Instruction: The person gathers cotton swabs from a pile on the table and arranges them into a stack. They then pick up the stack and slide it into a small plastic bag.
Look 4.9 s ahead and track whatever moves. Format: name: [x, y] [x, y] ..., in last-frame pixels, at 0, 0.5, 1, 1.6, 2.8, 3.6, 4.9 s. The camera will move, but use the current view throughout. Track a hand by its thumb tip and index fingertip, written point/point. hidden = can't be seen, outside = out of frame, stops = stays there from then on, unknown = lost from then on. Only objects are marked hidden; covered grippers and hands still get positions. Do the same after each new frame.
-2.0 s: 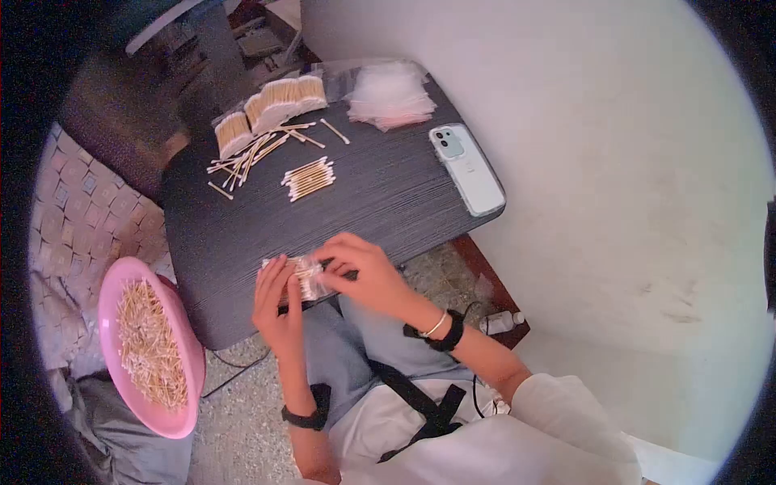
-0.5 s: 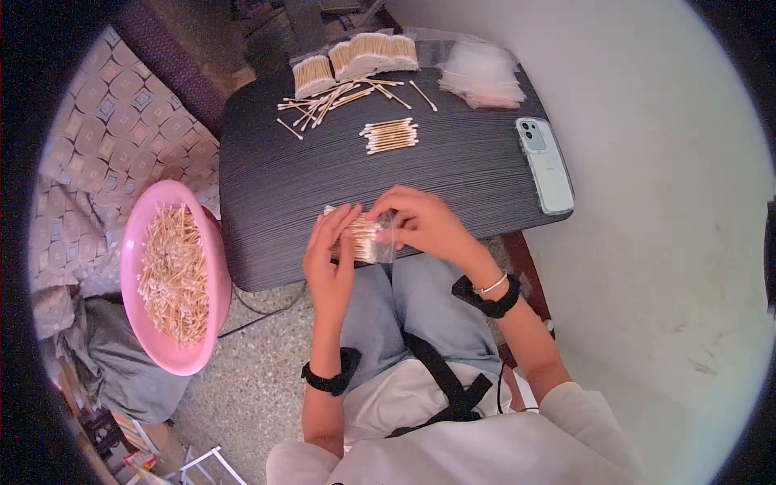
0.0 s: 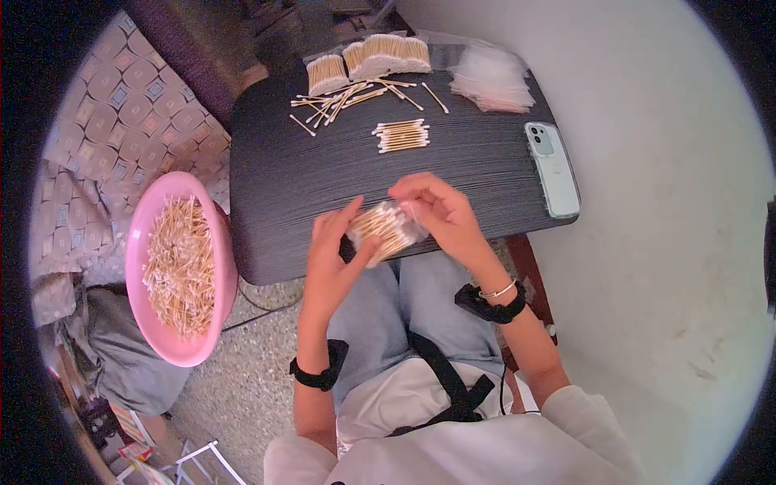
small clear zip bag of cotton swabs: [387, 230] [400, 216] [393, 217] [388, 222] [388, 215] [388, 214] [383, 206]
left hand: [374, 238]/[362, 206] [396, 213]/[394, 188] [377, 203]/[384, 183] [368, 205]/[378, 189] [379, 206]/[377, 179] [367, 200]/[384, 185] [393, 219]/[372, 176]
right hand: [404, 208]/[395, 189] [398, 206]/[395, 186] [390, 201]/[395, 189] [383, 213]/[387, 191] [384, 202]/[394, 199] [399, 186]/[393, 193] [395, 187]/[386, 180]

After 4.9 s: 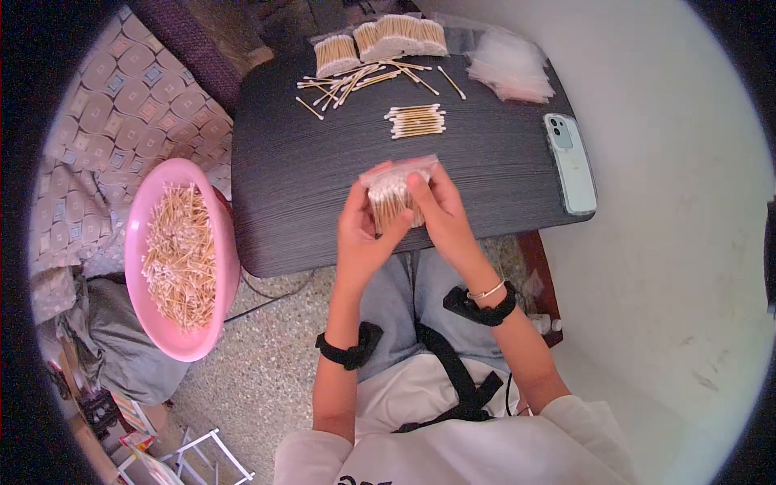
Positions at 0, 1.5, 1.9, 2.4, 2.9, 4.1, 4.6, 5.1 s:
small clear zip bag of cotton swabs: [396, 196] [389, 196] [389, 212] [392, 214] [392, 232] [406, 215] [402, 202] [397, 215]
left hand: [406, 211]/[385, 164] [378, 196]/[375, 181] [387, 202]/[382, 183] [372, 187]/[380, 186] [360, 193]/[377, 201] [369, 176]/[377, 200] [394, 191]/[376, 175] [390, 214]/[378, 175]
right hand: [411, 177]/[400, 168] [391, 201]/[395, 175] [397, 196]/[398, 188] [407, 178]/[406, 183] [404, 185]/[400, 185] [419, 169]/[423, 170] [402, 184]/[412, 168] [403, 205]/[402, 175]

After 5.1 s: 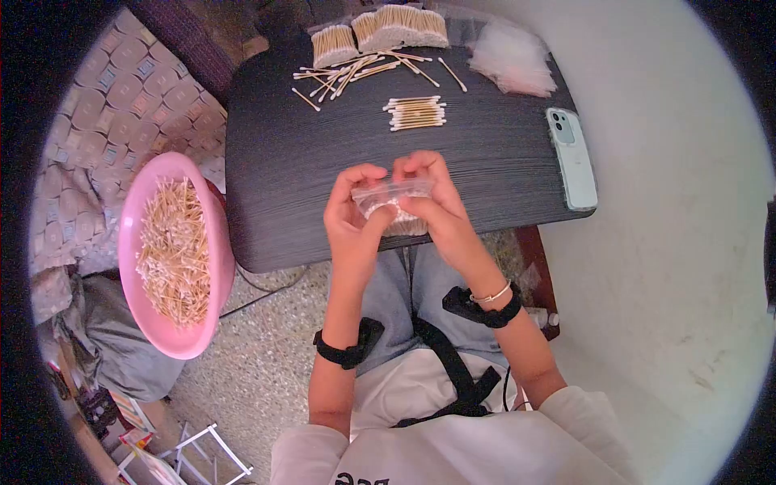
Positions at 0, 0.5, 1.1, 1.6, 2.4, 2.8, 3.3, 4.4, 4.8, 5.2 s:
small clear zip bag of cotton swabs: [395, 209] [394, 204] [347, 184] [337, 186] stops
neat stack of cotton swabs: [416, 113] [416, 113] [416, 113] [425, 154] [429, 154] [428, 158] [433, 172] [453, 246] [450, 274] [452, 255]
left hand: [389, 209]/[376, 168] [379, 188]/[373, 178] [339, 152]/[304, 122] [431, 187]/[412, 144] [434, 179]/[411, 139] [434, 180]/[421, 142] [425, 192]/[426, 160] [439, 257]/[437, 241] [449, 267]/[441, 252] [443, 246]/[437, 245]
right hand: [402, 200]/[402, 169] [396, 188]/[386, 169] [408, 144]/[416, 100] [442, 173]/[443, 130] [442, 174]/[439, 133] [442, 176]/[433, 137] [453, 188]/[437, 158] [455, 254]/[464, 244] [457, 269]/[440, 290] [450, 261]/[446, 268]

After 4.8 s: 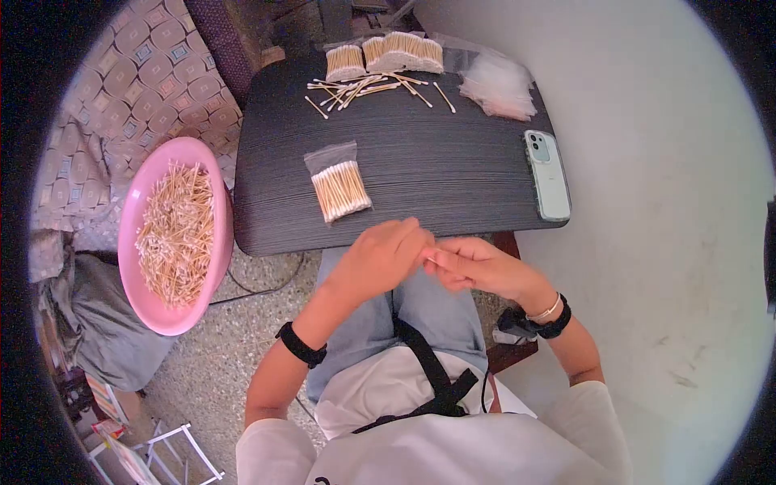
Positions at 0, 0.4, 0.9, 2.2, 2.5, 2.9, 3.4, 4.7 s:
small clear zip bag of cotton swabs: [338, 183] [338, 183] [337, 178] [406, 206] [390, 213] stops
neat stack of cotton swabs: [430, 257] [433, 245] [445, 226] [433, 226] [423, 228] [422, 226] [413, 227] hidden
left hand: [430, 253]/[424, 242] [426, 237]/[421, 238] [376, 190]/[350, 164] [423, 244]/[418, 183] [431, 247]/[398, 189] [419, 235]/[410, 197] [400, 240]/[388, 199] [410, 251]/[394, 201]
right hand: [437, 252]/[421, 274] [432, 249]/[428, 260] [448, 234]/[449, 251] [435, 229]/[441, 249] [425, 235]/[431, 247] [420, 235]/[421, 244] [416, 235]/[421, 248] [408, 225]/[416, 235]

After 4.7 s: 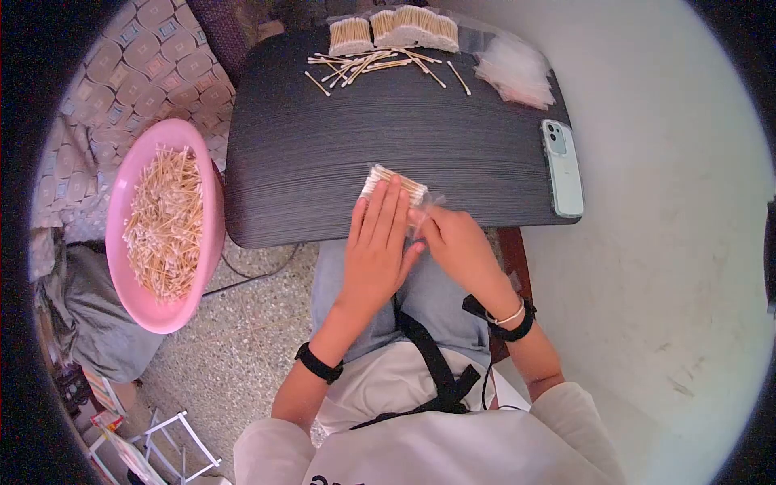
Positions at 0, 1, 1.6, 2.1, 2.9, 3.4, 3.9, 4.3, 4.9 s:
small clear zip bag of cotton swabs: [400, 199] [404, 203] [402, 202] [400, 201] [400, 201] [399, 200] [394, 201] [414, 183] [418, 184]
left hand: [418, 245]/[403, 191] [417, 245]/[402, 190] [411, 243]/[402, 192] [413, 244]/[403, 191] [409, 243]/[402, 192] [404, 241]/[403, 191] [387, 218]/[379, 165] [432, 214]/[416, 174] [435, 207]/[422, 182]
right hand: [417, 217]/[425, 227] [448, 223]/[453, 217] [435, 214]/[434, 209] [425, 210]/[423, 202] [420, 220]/[419, 216] [419, 226]/[422, 216] [421, 223]/[422, 205] [440, 177]/[438, 154] [431, 169]/[411, 155]

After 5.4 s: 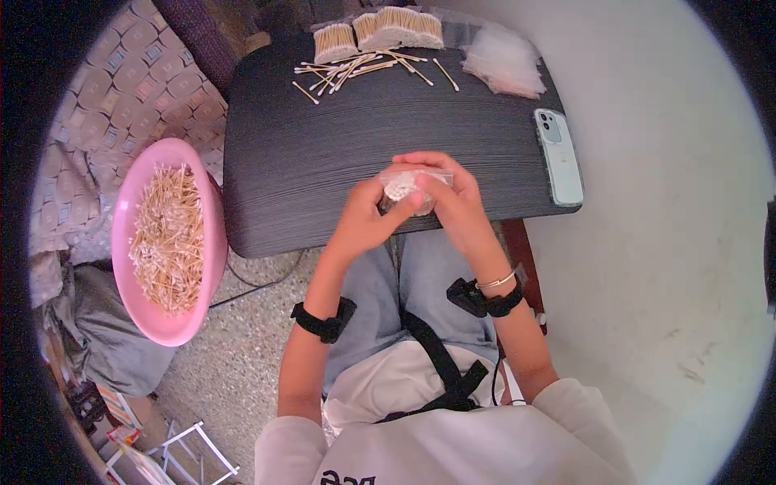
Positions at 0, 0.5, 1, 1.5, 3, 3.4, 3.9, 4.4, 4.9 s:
small clear zip bag of cotton swabs: [410, 190] [410, 197] [400, 191] [353, 187] [336, 178] stops
loose pile of cotton swabs: [353, 68] [353, 68] [353, 68] [353, 68] [353, 68] [353, 68] [327, 82] [382, 94] [389, 100]
left hand: [417, 198]/[417, 180] [407, 181]/[419, 179] [373, 149]/[399, 171] [343, 158]/[358, 164] [320, 145]/[326, 150] stops
right hand: [417, 176]/[404, 159] [418, 175]/[406, 165] [415, 173]/[402, 158] [418, 175]/[410, 143] [354, 78]/[367, 55] [325, 51]/[316, 41] [313, 75]/[301, 61] [364, 112]/[335, 98] [381, 100]/[375, 69]

